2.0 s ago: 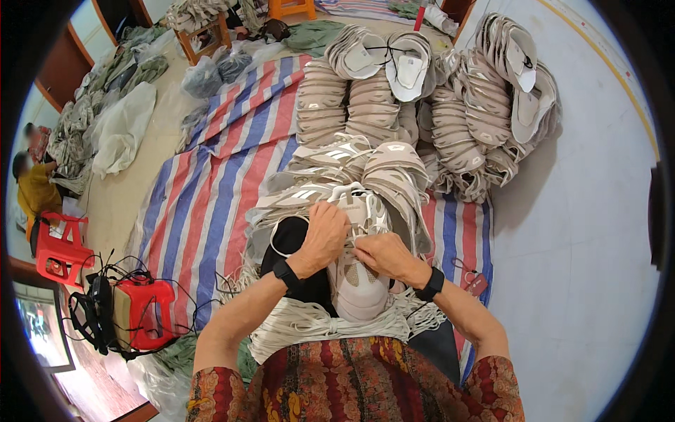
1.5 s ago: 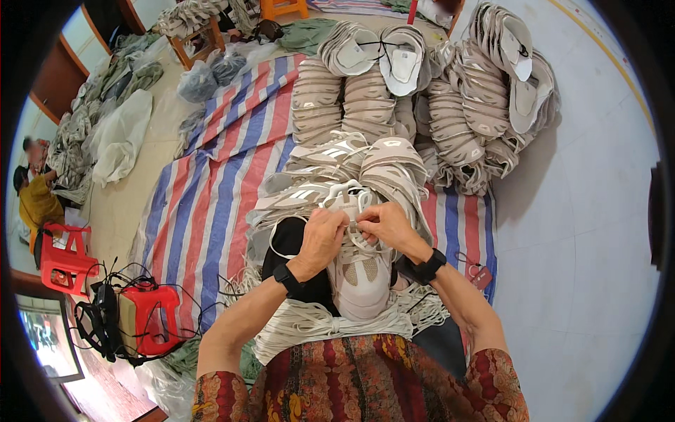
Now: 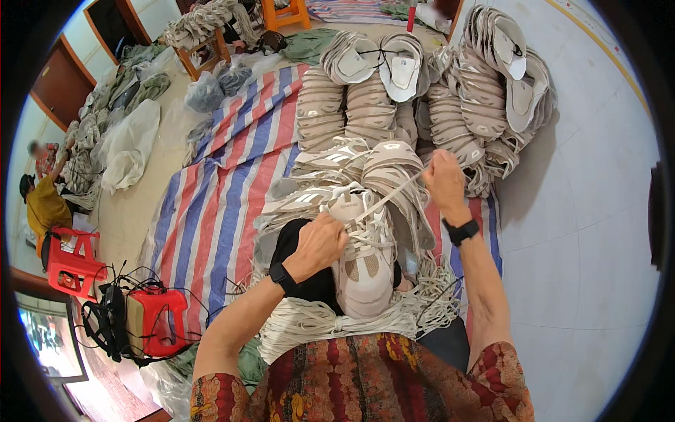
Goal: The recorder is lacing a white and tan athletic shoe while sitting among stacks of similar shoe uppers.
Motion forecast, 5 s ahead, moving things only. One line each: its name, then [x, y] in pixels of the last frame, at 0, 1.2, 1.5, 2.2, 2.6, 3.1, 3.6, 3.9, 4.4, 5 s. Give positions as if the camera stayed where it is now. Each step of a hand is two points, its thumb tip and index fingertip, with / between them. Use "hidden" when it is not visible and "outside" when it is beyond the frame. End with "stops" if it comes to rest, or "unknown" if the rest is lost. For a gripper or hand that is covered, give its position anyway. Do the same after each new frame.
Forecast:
off-white shoelace: [364, 227] [354, 239] [355, 240] [351, 241] [350, 239] [349, 240] [352, 234] [355, 234] [353, 232] [348, 235]
left hand: [342, 233]/[336, 235] [337, 238]/[337, 228] [338, 241]/[336, 234] [334, 246]/[329, 245] [320, 235]/[319, 235] [306, 240]/[304, 240] [303, 231]/[301, 228] [319, 220]/[312, 208] [284, 225]/[282, 212] [236, 247]/[234, 242]
right hand: [423, 177]/[426, 167] [364, 218]/[361, 211] [368, 222]/[369, 216] [361, 223]/[364, 220] [360, 225]/[362, 222] [368, 239]/[372, 228] [382, 224]/[379, 219] [422, 189]/[418, 183] [414, 209]/[410, 206] [372, 221]/[368, 212]

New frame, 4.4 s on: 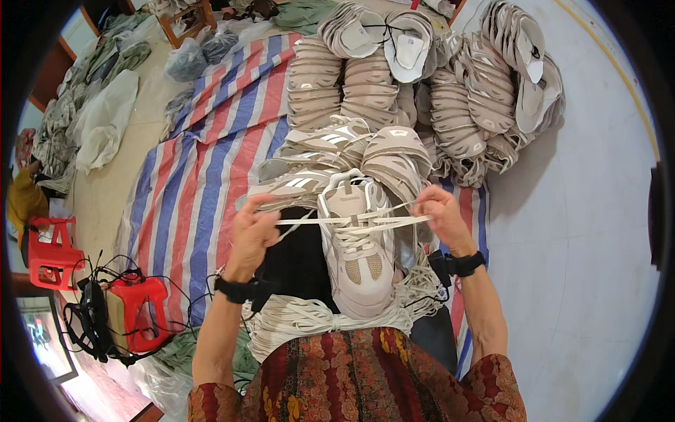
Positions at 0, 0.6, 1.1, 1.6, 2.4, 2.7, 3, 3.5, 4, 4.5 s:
left hand: [277, 215]/[274, 199] [220, 234]/[217, 228] [327, 249]/[327, 244] [326, 249]/[325, 243] [322, 220]/[311, 228] [298, 216]/[285, 224] [319, 221]/[314, 212] [349, 230]/[318, 212] [309, 236]/[306, 245] [310, 226]/[306, 232]
right hand: [421, 204]/[416, 200] [376, 214]/[373, 204] [370, 228]/[372, 225] [370, 230]/[369, 226] [368, 215]/[369, 203] [366, 217]/[368, 208] [366, 226]/[370, 216] [371, 220]/[376, 214] [382, 213]/[384, 213] [365, 226]/[369, 221]

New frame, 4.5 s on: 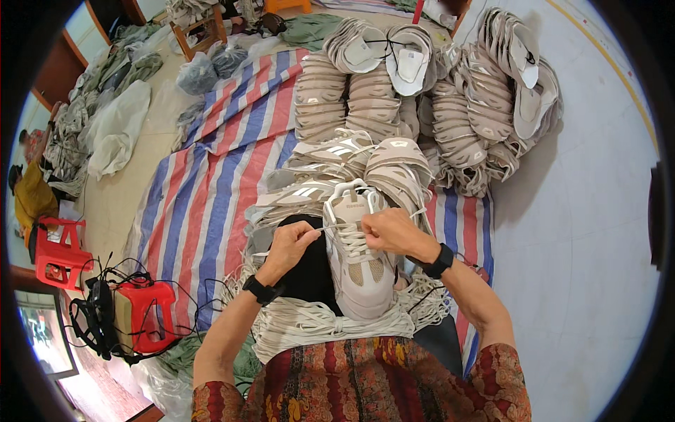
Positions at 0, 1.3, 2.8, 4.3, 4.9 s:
left hand: [316, 232]/[313, 238] [188, 237]/[190, 228] [313, 206]/[318, 202] [335, 228]/[331, 227] [324, 249]/[325, 253]
right hand: [369, 233]/[372, 228] [486, 249]/[482, 238] [372, 206]/[372, 201] [348, 226]/[351, 222] [373, 216]/[365, 202]

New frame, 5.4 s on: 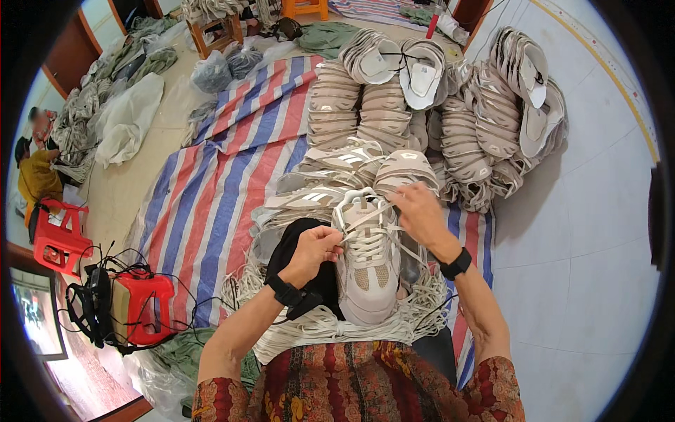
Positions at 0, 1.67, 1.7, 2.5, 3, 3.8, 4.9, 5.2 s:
left hand: [341, 235]/[341, 239] [372, 228]/[373, 225] [371, 228]/[371, 225] [333, 219]/[331, 212] [331, 216]/[328, 216] [336, 226]/[333, 223] [322, 222]/[319, 226] [321, 225]/[318, 225]
right hand: [401, 209]/[394, 200] [386, 229]/[384, 209] [384, 229]/[383, 209] [402, 268]/[401, 257] [392, 257]/[398, 246] [409, 223]/[409, 210] [397, 219]/[401, 215] [381, 237]/[385, 233]

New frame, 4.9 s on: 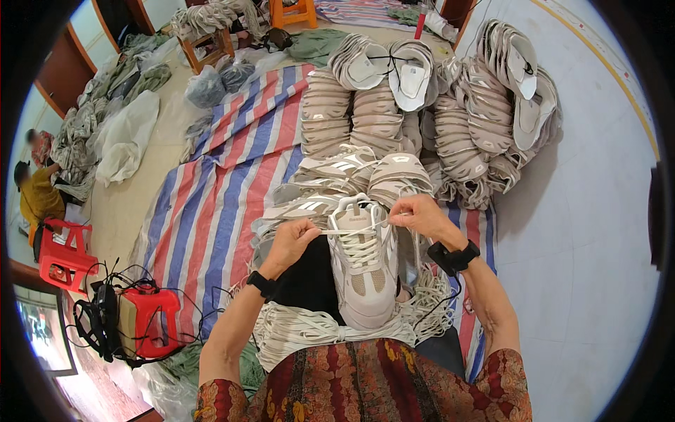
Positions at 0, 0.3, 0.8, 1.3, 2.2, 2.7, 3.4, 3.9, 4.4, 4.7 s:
off-white shoelace: [359, 242] [356, 243] [359, 240] [358, 243] [360, 248] [364, 251] [359, 249] stops
left hand: [317, 230]/[314, 235] [316, 233]/[313, 234] [212, 273]/[214, 271] [188, 281]/[190, 276] [353, 207]/[358, 211] [364, 215]/[370, 219] [318, 226]/[323, 228] [334, 241]/[334, 247] [328, 236]/[324, 237] [332, 235]/[328, 233]
right hand: [390, 222]/[394, 219] [374, 241]/[379, 238] [485, 206]/[487, 210] [539, 237]/[538, 229] [386, 232]/[384, 236] [385, 228]/[391, 236] [360, 213]/[359, 206] [350, 235]/[346, 232] [343, 234]/[341, 231] [343, 231]/[342, 230]

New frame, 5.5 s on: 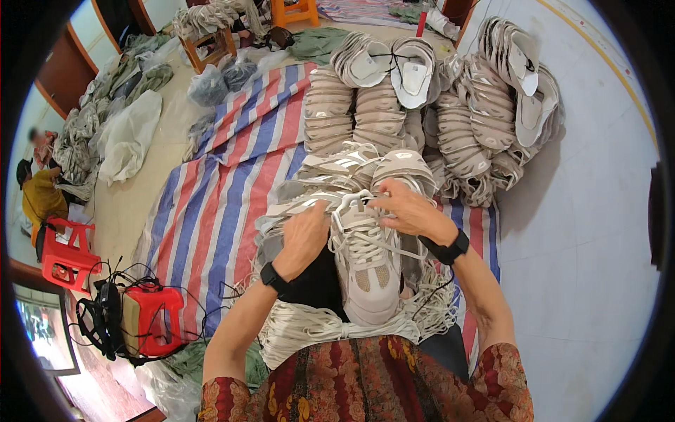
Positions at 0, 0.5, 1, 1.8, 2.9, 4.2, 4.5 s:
left hand: [328, 220]/[326, 209] [368, 222]/[366, 217] [339, 216]/[338, 215] [306, 221]/[305, 205] [249, 268]/[248, 265] [326, 231]/[329, 231] [330, 230]/[333, 234]
right hand: [385, 216]/[375, 201] [386, 229]/[377, 215] [374, 229]/[372, 219] [392, 216]/[393, 212] [432, 234]/[431, 226] [375, 216]/[380, 215] [357, 221]/[354, 214]

